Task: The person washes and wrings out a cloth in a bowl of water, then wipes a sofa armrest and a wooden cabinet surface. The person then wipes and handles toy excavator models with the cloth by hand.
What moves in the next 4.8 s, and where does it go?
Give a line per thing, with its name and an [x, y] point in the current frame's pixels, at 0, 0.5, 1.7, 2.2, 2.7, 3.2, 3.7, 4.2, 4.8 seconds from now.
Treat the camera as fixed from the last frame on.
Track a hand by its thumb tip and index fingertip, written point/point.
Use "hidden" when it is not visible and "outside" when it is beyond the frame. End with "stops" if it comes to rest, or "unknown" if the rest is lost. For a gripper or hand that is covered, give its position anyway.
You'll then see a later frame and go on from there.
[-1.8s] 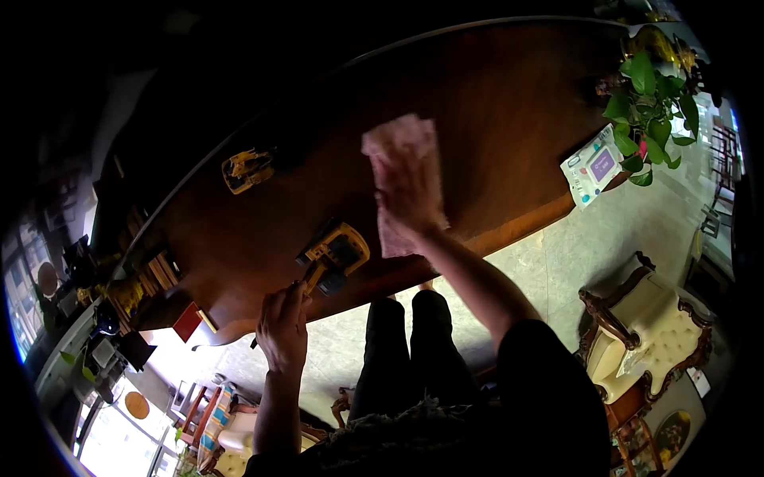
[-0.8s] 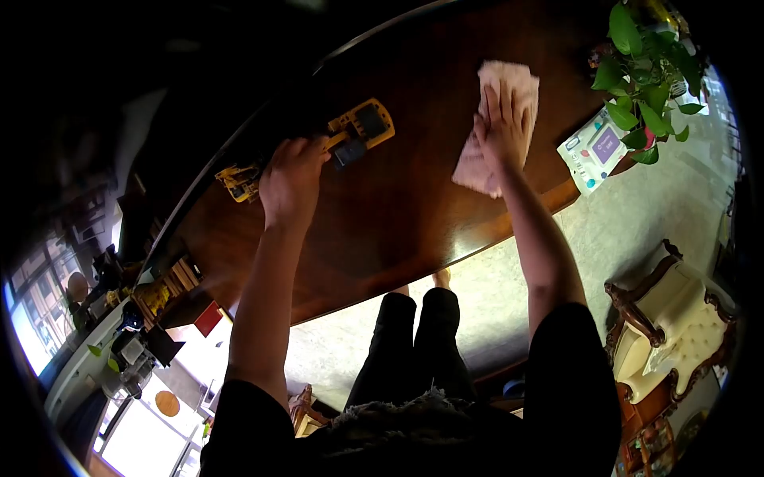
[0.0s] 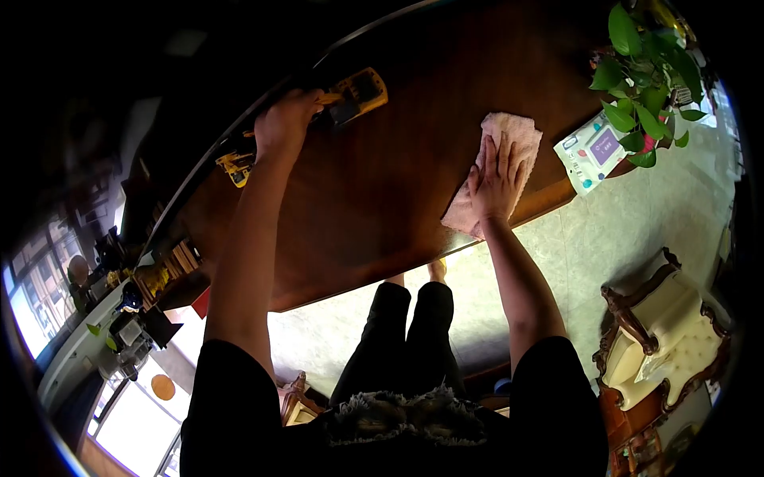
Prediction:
pink cloth: [494, 174] [490, 175] [306, 181] [254, 196] [387, 190] [425, 187] [425, 187] [428, 186] [433, 185]
smaller yellow toy excavator: [236, 167] [236, 167] [232, 267] [226, 279] [241, 199] [255, 160] [254, 161] [252, 164] [249, 167]
left hand: [319, 107]/[319, 93] [314, 165]/[308, 145] [224, 281]/[221, 276] [219, 296]/[212, 286] [231, 210]/[225, 203] [245, 167]/[241, 164] [243, 165]/[240, 177] [246, 173]/[235, 167] [424, 202]/[411, 192]
right hand: [476, 165]/[491, 137] [473, 166]/[488, 136] [293, 182]/[279, 156] [241, 210]/[225, 197] [375, 196]/[362, 168] [415, 193]/[404, 163] [416, 193]/[404, 162] [416, 192]/[405, 162] [462, 189]/[475, 176]

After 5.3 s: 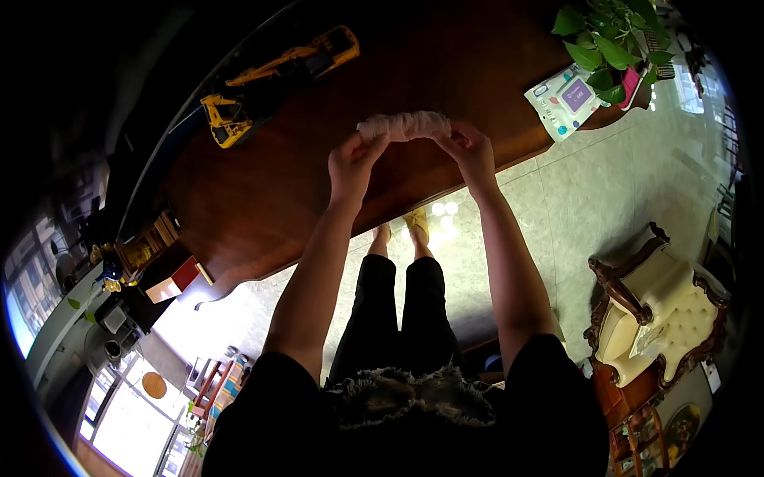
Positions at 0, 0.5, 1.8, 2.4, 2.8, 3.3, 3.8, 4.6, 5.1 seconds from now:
pink cloth: [405, 126] [391, 147] [503, 145] [372, 185] [458, 80] [472, 133] [481, 131] [434, 68] [372, 12]
wet wipes pack: [566, 100] [566, 100] [566, 100] [566, 100] [566, 100] [566, 100] [577, 105] [435, 155] [425, 194]
left hand: [384, 141]/[382, 146] [340, 202]/[336, 185] [311, 233]/[313, 221] [322, 242]/[323, 226] [371, 228]/[373, 213] [522, 135]/[520, 119] [562, 104]/[543, 84] [437, 180]/[429, 186] [432, 216]/[424, 222]
right hand: [434, 138]/[437, 136] [405, 170]/[409, 137] [482, 149]/[503, 125] [350, 210]/[342, 179] [428, 99]/[428, 61] [449, 149]/[447, 115] [465, 147]/[461, 115] [418, 89]/[408, 59] [354, 36]/[337, 19]

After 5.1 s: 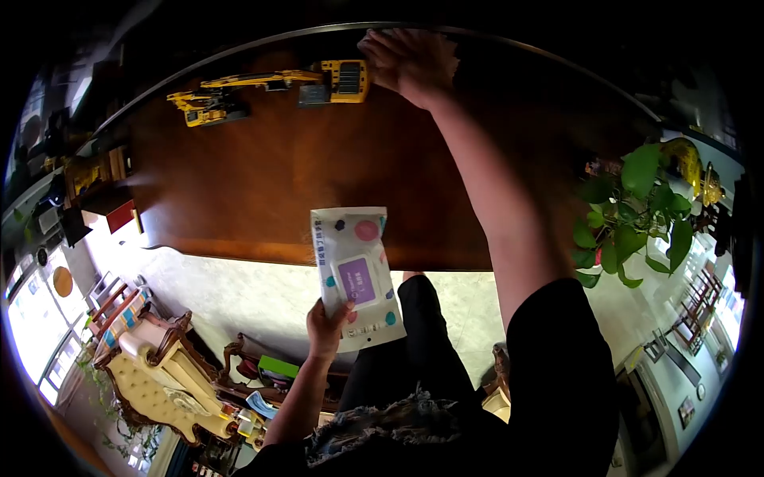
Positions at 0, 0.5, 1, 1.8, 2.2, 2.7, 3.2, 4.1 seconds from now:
pink cloth: [412, 56] [561, 115] [381, 215] [356, 188] [417, 248] [424, 245] [350, 235] [400, 191]
wet wipes pack: [356, 278] [351, 266] [321, 280] [304, 312] [299, 320] [308, 318] [314, 309] [343, 285]
left hand: [351, 303]/[344, 299] [347, 294]/[342, 290] [324, 305]/[319, 302] [306, 334]/[305, 331] [301, 340]/[302, 338] [312, 338]/[314, 337] [316, 332]/[315, 330] [343, 318]/[333, 313]
right hand: [376, 73]/[370, 44] [539, 93]/[571, 85] [360, 232]/[355, 198] [337, 208]/[325, 174] [399, 270]/[394, 244] [411, 264]/[408, 233] [337, 261]/[324, 233] [377, 213]/[376, 181]

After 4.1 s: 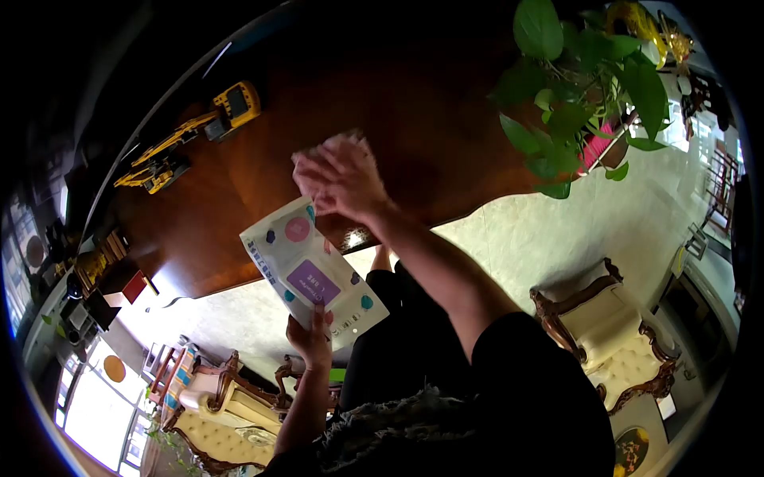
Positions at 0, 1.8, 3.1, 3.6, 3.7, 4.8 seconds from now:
pink cloth: [334, 169] [463, 44] [476, 154] [472, 157] [471, 158] [318, 251]
wet wipes pack: [313, 274] [336, 239] [367, 60] [350, 49] stops
left hand: [319, 305]/[312, 302] [337, 272]/[333, 273] [382, 91]/[402, 57] [386, 244]/[382, 213] [383, 282]/[381, 259] [346, 373]/[345, 365]
right hand: [323, 198]/[306, 170] [431, 32]/[460, 10] [444, 161]/[466, 130] [445, 160]/[464, 130] [444, 160]/[463, 130] [325, 257]/[299, 263]

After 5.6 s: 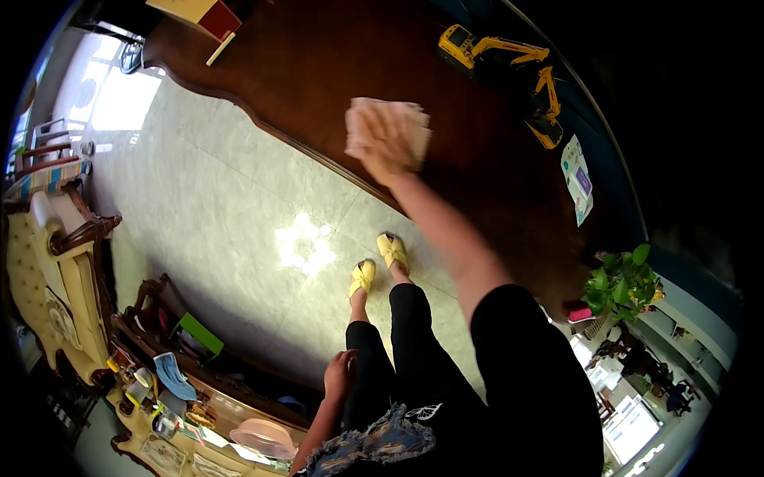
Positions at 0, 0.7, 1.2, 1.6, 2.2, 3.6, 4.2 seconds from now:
pink cloth: [388, 131] [453, 222] [528, 278] [528, 279] [528, 279] [522, 260] [522, 260]
larger yellow toy excavator: [544, 120] [544, 120] [544, 120] [544, 120] [547, 128] [582, 405] hidden
left hand: [354, 360]/[356, 354] [387, 349]/[391, 341] [417, 334]/[419, 327] [533, 156]/[539, 145] [554, 111]/[550, 106] [625, 456]/[631, 431] unknown
right hand: [357, 145]/[359, 113] [443, 238]/[436, 222] [519, 290]/[531, 268] [520, 288]/[533, 267] [521, 286]/[532, 266] [570, 437]/[614, 385] unknown

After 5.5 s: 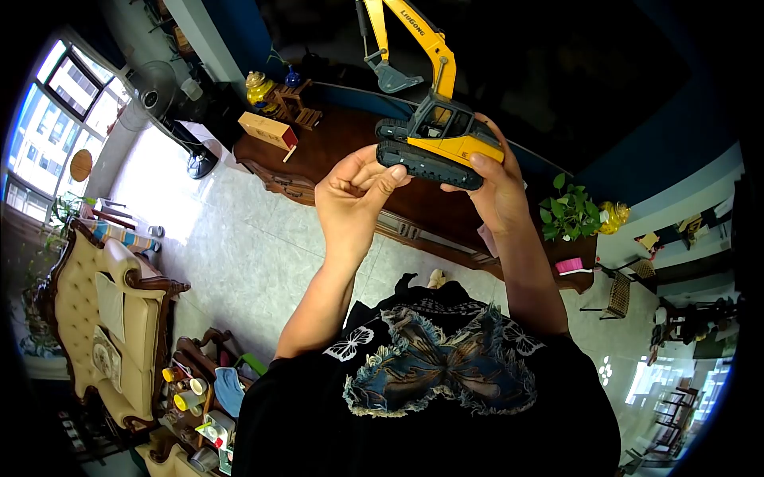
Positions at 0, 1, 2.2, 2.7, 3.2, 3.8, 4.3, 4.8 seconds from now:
larger yellow toy excavator: [442, 140] [460, 155] [443, 168] [433, 174] [415, 175] [393, 179] [383, 199] [386, 201]
left hand: [401, 168]/[391, 145] [417, 189]/[412, 166] [394, 166]/[402, 148] [391, 179]/[398, 161] [383, 176]/[386, 168] [371, 185]/[363, 177] [344, 159]/[338, 141] [339, 157]/[335, 145]
right hand: [474, 154]/[468, 117] [490, 184]/[490, 129] [441, 208]/[473, 137] [433, 213]/[455, 142] [418, 209]/[430, 146] [393, 210]/[402, 160] [393, 218]/[391, 176] [399, 220]/[396, 176]

